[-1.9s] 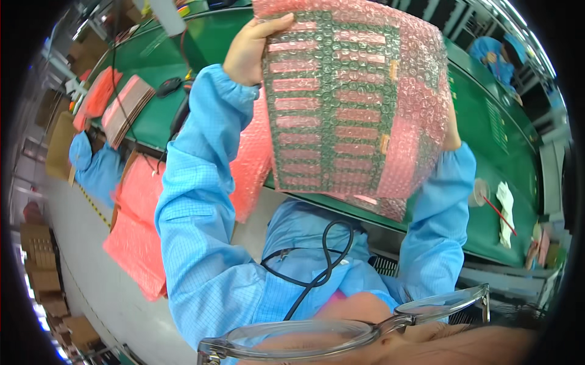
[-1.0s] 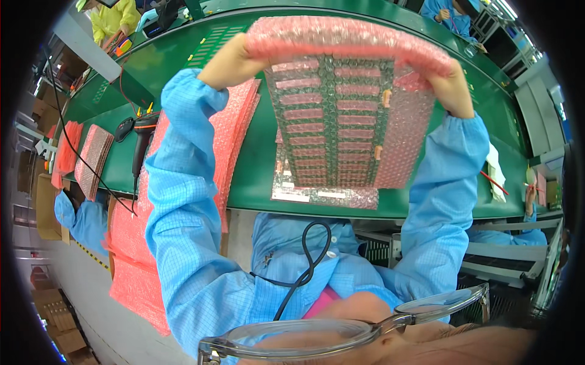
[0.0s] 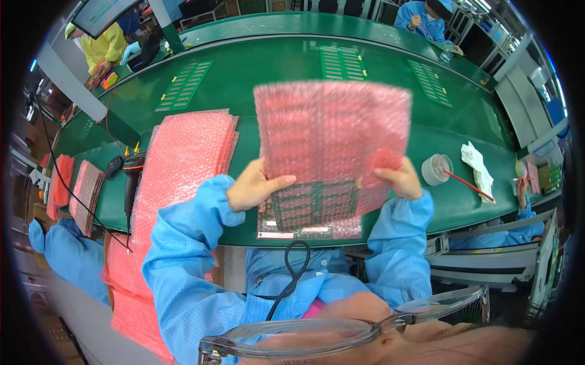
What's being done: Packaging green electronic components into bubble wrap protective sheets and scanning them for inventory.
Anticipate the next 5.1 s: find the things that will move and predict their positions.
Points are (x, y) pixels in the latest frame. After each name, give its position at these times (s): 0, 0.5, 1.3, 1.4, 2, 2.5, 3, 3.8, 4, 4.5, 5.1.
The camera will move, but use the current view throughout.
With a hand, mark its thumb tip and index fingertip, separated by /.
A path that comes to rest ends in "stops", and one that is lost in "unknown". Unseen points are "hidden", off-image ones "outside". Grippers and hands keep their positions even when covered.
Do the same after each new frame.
green circuit board in pink bubble wrap: (329, 153) (306, 157) (307, 180) (307, 180) (308, 168) stops
left hand: (291, 179)/(296, 158) (265, 152)/(284, 144) (266, 180)/(284, 171) (266, 180)/(285, 170) (135, 190)/(125, 186) (140, 188)/(130, 186) (142, 184)/(131, 184) (167, 109)/(157, 109) (143, 114)/(132, 120) (168, 100)/(160, 112) (145, 107)/(135, 118)
right hand: (378, 172)/(373, 156) (349, 151)/(341, 154) (344, 172)/(336, 173) (344, 171)/(337, 171) (361, 135)/(354, 130) (360, 135)/(354, 134) (361, 134)/(355, 134) (362, 137)/(357, 136) (359, 140)/(355, 141) (363, 140)/(360, 142) (374, 146)/(370, 147)

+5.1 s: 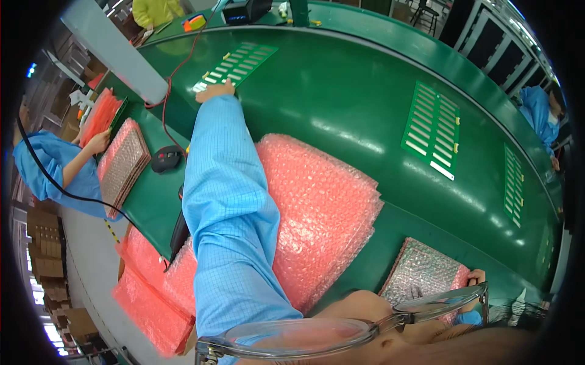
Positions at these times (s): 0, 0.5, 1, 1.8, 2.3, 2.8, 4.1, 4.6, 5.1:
black and orange barcode scanner: (180, 228) (180, 228) (180, 228) (180, 228) (180, 228) (189, 212) (202, 166) (200, 195) (200, 195)
green circuit board: (432, 130) (432, 130) (432, 130) (391, 106) (389, 103) (402, 118) (440, 211) (442, 220) (422, 295)
pink bubble wrap bag: (315, 214) (315, 214) (315, 214) (315, 214) (315, 214) (315, 214) (315, 214) (315, 214) (258, 265)
left hand: (225, 80)/(206, 89) (237, 84)/(224, 89) (215, 86)/(212, 90) (381, 120)/(368, 111) (379, 102)/(376, 107) (188, 203)/(168, 200) (210, 180)/(193, 172) (292, 255)/(264, 239) (285, 303)/(263, 299)
right hand: (472, 277)/(469, 277) (469, 277)/(467, 276) (470, 276)/(468, 275) (466, 183)/(465, 174) (406, 117)/(405, 115) (443, 141)/(439, 141) (472, 293)/(470, 280) (482, 290)/(479, 285) (474, 294)/(473, 290)

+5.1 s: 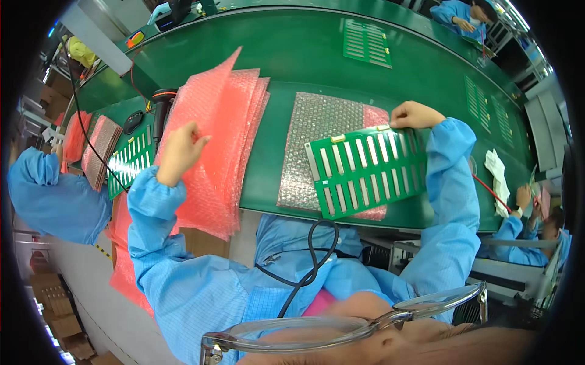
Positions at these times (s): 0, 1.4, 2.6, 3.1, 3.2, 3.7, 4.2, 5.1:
green circuit board: (367, 171) (369, 160) (388, 189) (377, 190) (380, 183) (369, 150) (323, 173) (318, 165)
pink bubble wrap bag: (203, 146) (235, 120) (323, 132) (327, 140) (332, 142) (345, 144) (348, 162) (334, 164)
left hand: (210, 137)/(197, 138) (193, 52)/(205, 52) (335, 137)/(336, 127) (330, 136)/(350, 116) (324, 139)/(349, 113) (359, 155)/(390, 125) (384, 170)/(400, 134) (280, 149)/(279, 162)
right hand: (393, 127)/(394, 127) (412, 169)/(410, 159) (428, 180)/(420, 173) (414, 158)/(407, 155) (418, 154)/(411, 151) (406, 115)/(398, 112) (367, 152)/(360, 139) (365, 160)/(366, 147)

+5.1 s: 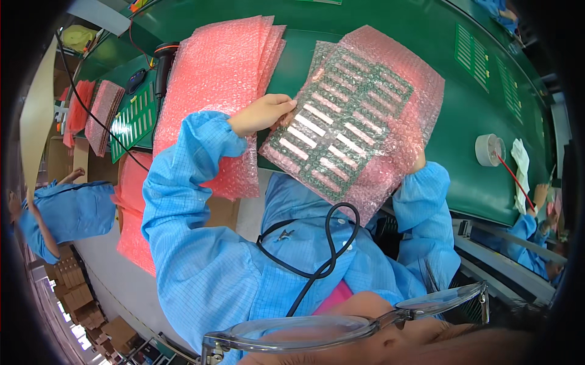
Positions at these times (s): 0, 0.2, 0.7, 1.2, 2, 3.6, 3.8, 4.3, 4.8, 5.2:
black and orange barcode scanner: (165, 66) (165, 66) (165, 66) (165, 66) (165, 66) (167, 62) (161, 67) outside outside outside
green circuit board: (338, 123) (332, 127) (338, 144) (330, 144) (332, 151) (350, 112) stops
pink bubble wrap bag: (356, 123) (353, 127) (356, 134) (349, 134) (346, 147) (361, 111) stops
left hand: (295, 102)/(293, 117) (296, 107)/(294, 117) (317, 68)/(326, 65) (301, 81)/(309, 75) (295, 116)/(304, 97) (174, 76)/(162, 73) (163, 87)/(151, 87) outside outside outside
right hand: (392, 123)/(393, 108) (385, 128)/(385, 112) (402, 125)/(397, 106) (411, 101)/(408, 90) (392, 148)/(394, 121) (341, 127)/(329, 102) (338, 125)/(326, 102) (341, 126)/(330, 103) (343, 133)/(330, 107) (341, 126)/(329, 103)

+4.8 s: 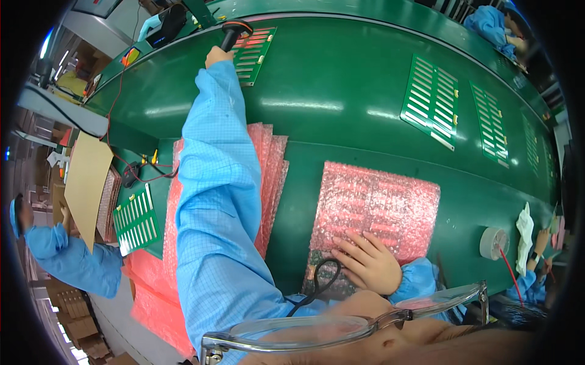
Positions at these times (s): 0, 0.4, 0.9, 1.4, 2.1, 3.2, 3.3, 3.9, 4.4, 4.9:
black and orange barcode scanner: (233, 34) (184, 64) (168, 179) (393, 59) (393, 44) (159, 166) (161, 170) stops
green circuit board: (431, 100) (431, 100) (431, 100) (431, 100) (431, 100) (376, 87) (386, 92) (381, 82) (491, 212) (483, 230)
pink bubble wrap bag: (256, 182) (256, 182) (256, 182) (256, 182) (256, 182) (256, 182) (256, 182) (237, 213) (278, 188) (311, 189)
left hand: (231, 52)/(219, 53) (170, 92)/(158, 83) (167, 201)/(154, 189) (374, 81)/(363, 64) (373, 61)/(362, 45) (169, 184)/(156, 180) (184, 187)/(165, 180) (230, 250)/(224, 244) (176, 287)/(166, 253) (324, 212)/(312, 190)
right hand: (350, 271)/(338, 252) (348, 267)/(337, 250) (432, 183)/(430, 176) (450, 158)/(451, 154) (444, 156)/(445, 151) (406, 94)/(407, 96) (409, 95)/(411, 97) (423, 87)/(417, 83) (493, 202)/(488, 182) (487, 216)/(483, 203)

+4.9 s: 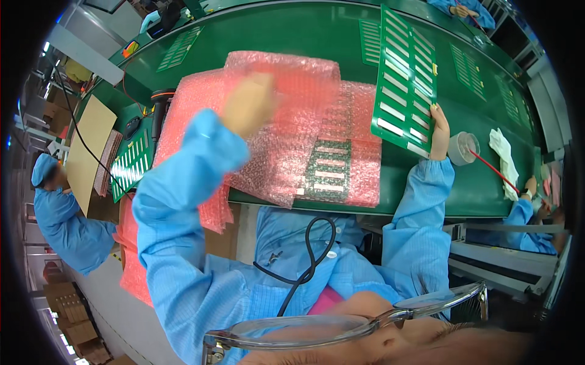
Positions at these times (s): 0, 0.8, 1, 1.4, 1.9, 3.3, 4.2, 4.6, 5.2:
green circuit board: (406, 82) (409, 97) (414, 123) (421, 158) (368, 180) (267, 172) (252, 155) (261, 166) (247, 173)
pink bubble wrap bag: (279, 123) (240, 69) (313, 78) (310, 101) (301, 124) (300, 156) (293, 155) (296, 175) (288, 174)
left hand: (276, 102)/(265, 84) (255, 16)/(250, 0) (302, 109)/(300, 98) (290, 114)/(297, 107) (290, 107)/(302, 95) (242, 103)/(254, 107) (233, 143)/(241, 139) (240, 148)/(239, 146) (228, 191)/(224, 160)
right hand: (433, 107)/(425, 98) (435, 119)/(428, 111) (434, 142)/(427, 132) (433, 180)/(429, 170) (398, 166)/(391, 160) (308, 194)/(303, 173) (337, 128)/(334, 125) (348, 126)/(334, 118) (328, 189)/(325, 160)

